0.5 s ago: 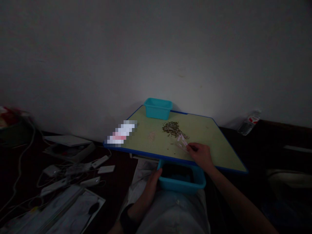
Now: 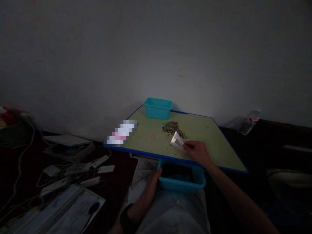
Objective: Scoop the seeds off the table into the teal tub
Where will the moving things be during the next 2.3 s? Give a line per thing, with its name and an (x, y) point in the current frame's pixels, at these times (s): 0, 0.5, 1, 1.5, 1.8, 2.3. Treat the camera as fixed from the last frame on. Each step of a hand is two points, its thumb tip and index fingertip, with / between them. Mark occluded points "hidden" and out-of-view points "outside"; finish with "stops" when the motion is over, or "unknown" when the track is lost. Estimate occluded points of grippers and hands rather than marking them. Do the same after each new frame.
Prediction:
small clear plastic packet: (178, 141) (174, 146) (173, 149) (171, 145) (170, 149) (168, 145)
right hand: (185, 145)/(182, 146) (181, 149)/(179, 151) (181, 152)/(178, 154) (178, 149)/(175, 150) (177, 152)/(175, 153) (175, 148)/(173, 151)

